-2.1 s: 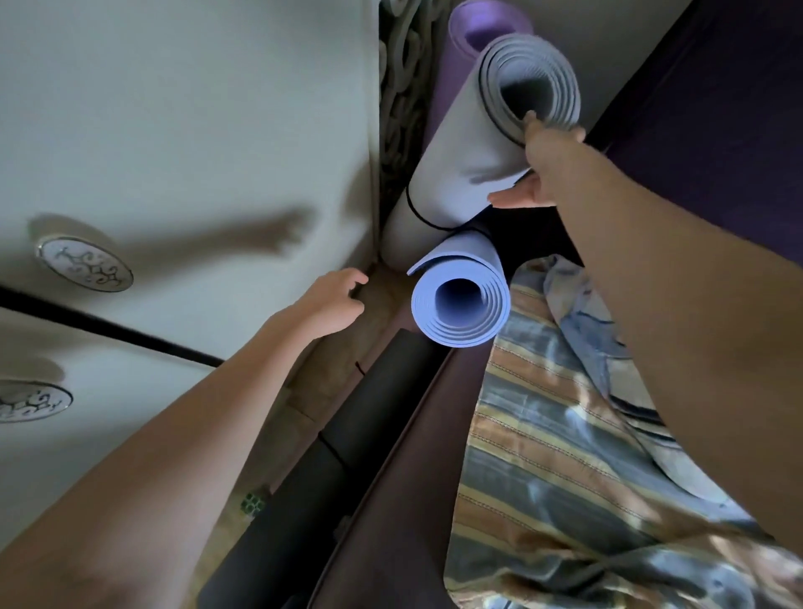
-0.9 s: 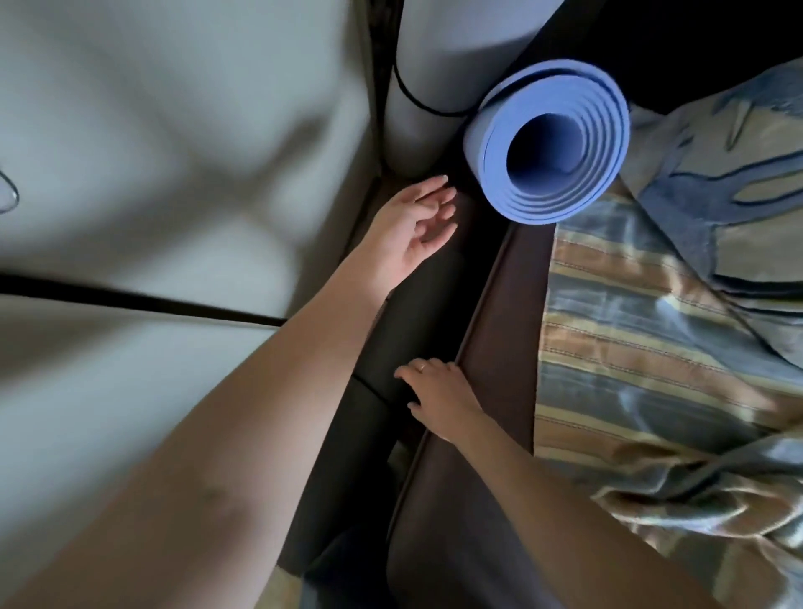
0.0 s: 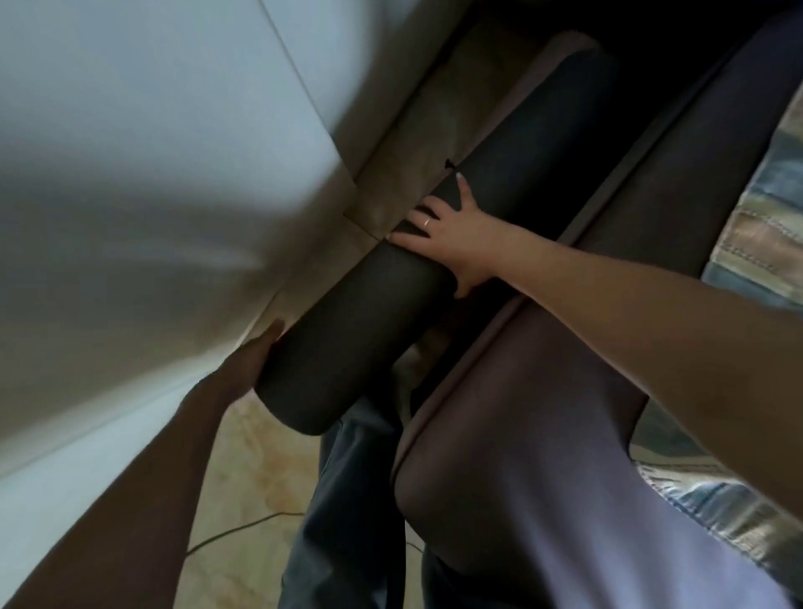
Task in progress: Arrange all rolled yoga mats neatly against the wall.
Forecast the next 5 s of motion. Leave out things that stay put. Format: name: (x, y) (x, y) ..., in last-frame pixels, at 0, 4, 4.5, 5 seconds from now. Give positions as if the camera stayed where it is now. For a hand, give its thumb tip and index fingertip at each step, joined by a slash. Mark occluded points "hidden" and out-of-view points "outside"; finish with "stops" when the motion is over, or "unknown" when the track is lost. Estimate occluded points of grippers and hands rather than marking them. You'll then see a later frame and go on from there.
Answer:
dark green rolled yoga mat: (433, 245) outside stops
pink rolled yoga mat: (508, 103) hidden outside outside

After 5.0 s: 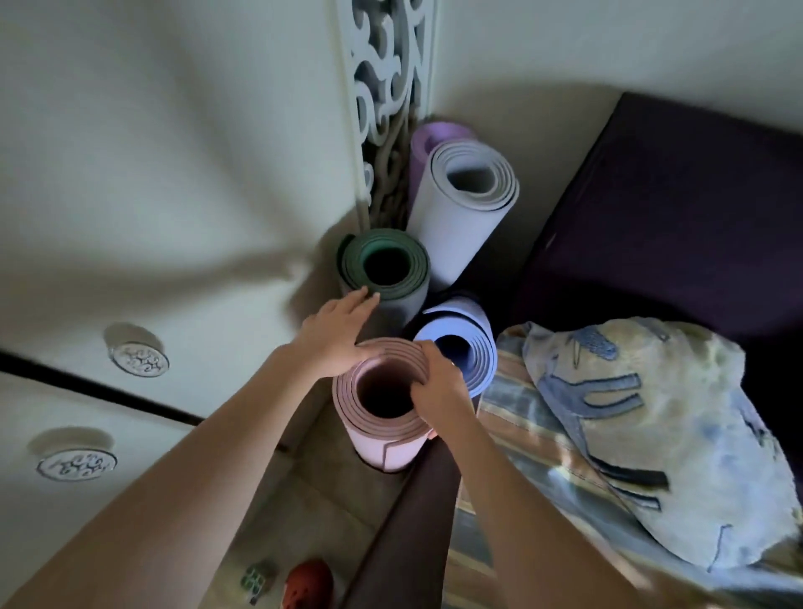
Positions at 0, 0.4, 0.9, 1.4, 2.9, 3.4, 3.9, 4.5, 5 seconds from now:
blue rolled yoga mat: (458, 339) (458, 339) (458, 339) (458, 339) (443, 332) (501, 200) (493, 194) (504, 166) (504, 166)
dark green rolled yoga mat: (386, 276) (375, 289) (347, 298) (325, 297) (337, 286) (341, 281) (347, 271) (349, 270) (343, 293)
pink rolled yoga mat: (386, 404) (371, 380) (342, 398) (367, 384) (377, 374) (396, 362) (403, 350) (405, 352) (464, 237)
left hand: (381, 348)/(374, 289) (370, 303)/(381, 288) (326, 279)/(332, 272) (377, 370)/(390, 305) (366, 327)/(388, 291) (370, 349)/(381, 313) (379, 327)/(393, 305) (415, 299)/(402, 267) (390, 300)/(367, 253)
right hand: (417, 388)/(406, 347) (407, 364)/(402, 326) (382, 370)/(367, 334) (392, 327)/(407, 302) (461, 337)/(479, 304) (533, 181)/(551, 183) (481, 216)/(517, 186) (425, 302)/(433, 301) (499, 180)/(519, 161)

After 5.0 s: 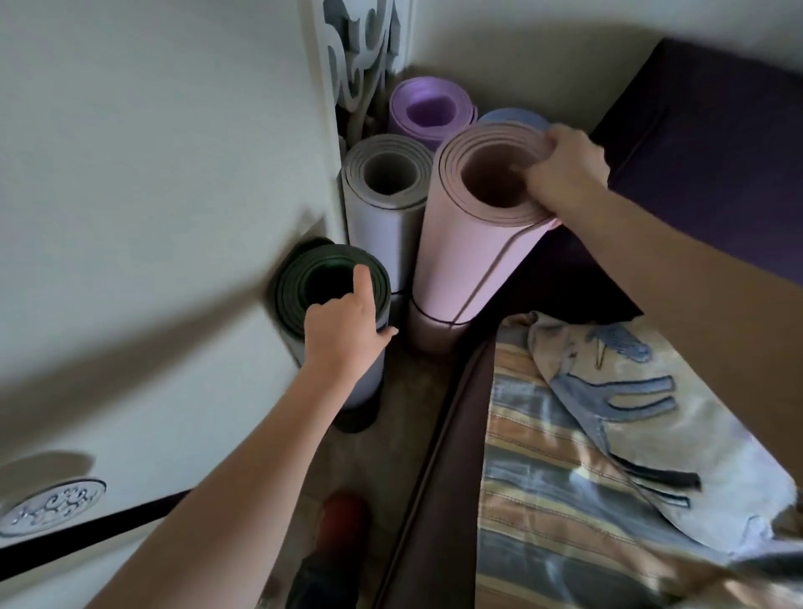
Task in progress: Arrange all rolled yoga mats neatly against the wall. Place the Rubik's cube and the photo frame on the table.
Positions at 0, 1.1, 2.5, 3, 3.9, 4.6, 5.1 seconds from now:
dark green rolled yoga mat: (331, 314) (367, 298) (364, 289) (378, 311) (294, 463) hidden hidden
pink rolled yoga mat: (474, 232) (480, 249) (480, 249) (486, 275) (401, 503) hidden hidden
Rubik's cube: hidden (257, 607) (257, 607) (257, 607) (257, 607) (257, 607) outside
left hand: (392, 319)/(357, 262) (404, 332)/(410, 270) (377, 313)/(364, 259) (364, 344)/(371, 266) outside outside outside
right hand: (520, 162)/(540, 135) (458, 266)/(445, 211) (425, 291)/(436, 240) (482, 316)/(506, 236) outside outside outside

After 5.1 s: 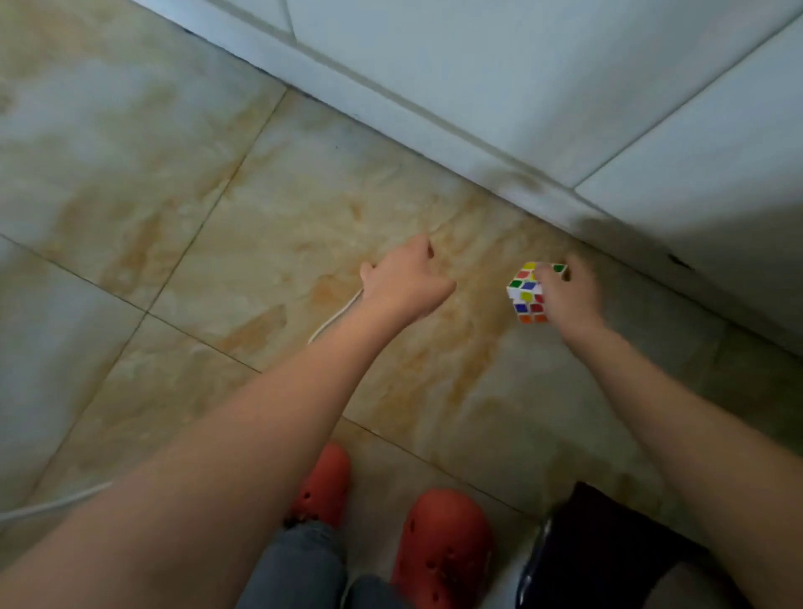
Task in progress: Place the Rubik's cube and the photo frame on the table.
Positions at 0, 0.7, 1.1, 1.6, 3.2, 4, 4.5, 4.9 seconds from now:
Rubik's cube: (534, 293) hidden hidden hidden outside outside stops

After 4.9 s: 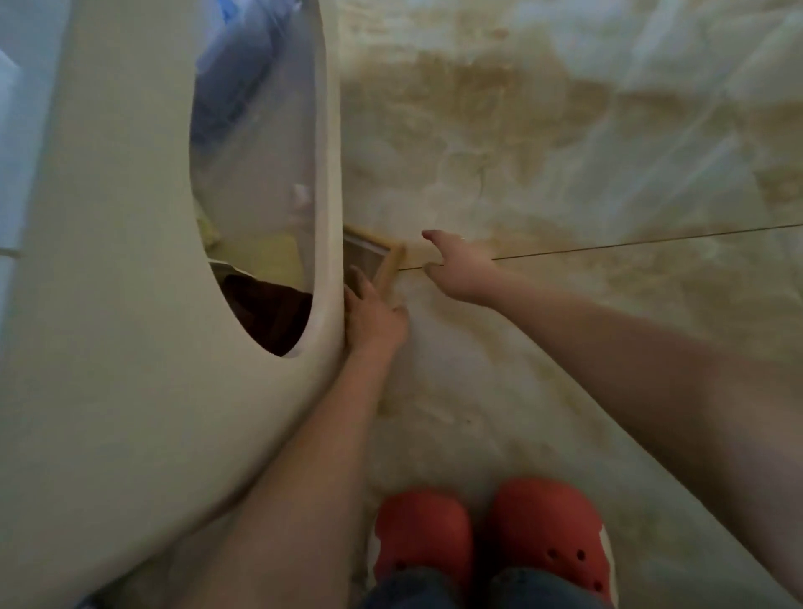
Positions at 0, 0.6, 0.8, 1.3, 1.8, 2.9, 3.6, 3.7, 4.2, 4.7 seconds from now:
wooden photo frame: (370, 264) (449, 321) (464, 320) (705, 185) hidden hidden outside outside outside outside
left hand: (400, 304)/(348, 268) (457, 339)/(400, 322) (453, 316)/(432, 323) (702, 252)/(605, 217) unknown
right hand: (428, 263)/(429, 232) (472, 323)/(494, 304) (486, 298)/(505, 280) unknown

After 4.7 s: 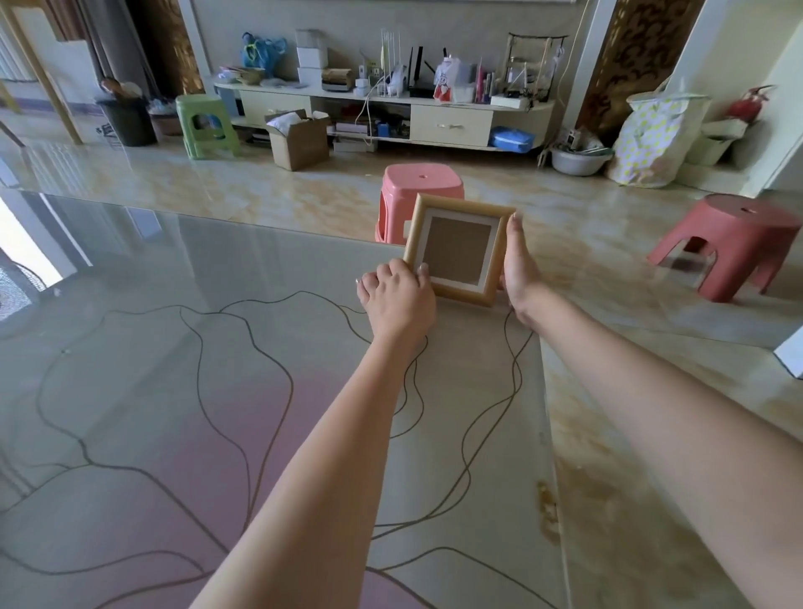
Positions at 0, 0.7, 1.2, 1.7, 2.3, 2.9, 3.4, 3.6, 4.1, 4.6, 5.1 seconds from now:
wooden photo frame: (458, 249) (445, 258) (451, 250) (351, 252) (401, 261) (426, 247) (427, 249) (434, 252) (444, 258) stops
left hand: (418, 262)/(403, 271) (412, 276)/(404, 257) (483, 276)/(395, 232) (373, 235)/(380, 244) (445, 281)/(363, 212) (463, 293)/(364, 218) (452, 306)/(367, 226) (454, 312)/(375, 231) (467, 318)/(388, 242) (473, 322)/(384, 243) (477, 321)/(391, 229)
right hand: (513, 205)/(484, 231) (473, 266)/(482, 263) (463, 278)/(496, 241) (417, 272)/(417, 259) (441, 280)/(416, 276) (463, 289)/(443, 290) (449, 285)/(439, 275) (461, 287)/(449, 290) (487, 276)/(469, 280) (465, 292)/(467, 295) (466, 300)/(457, 273)

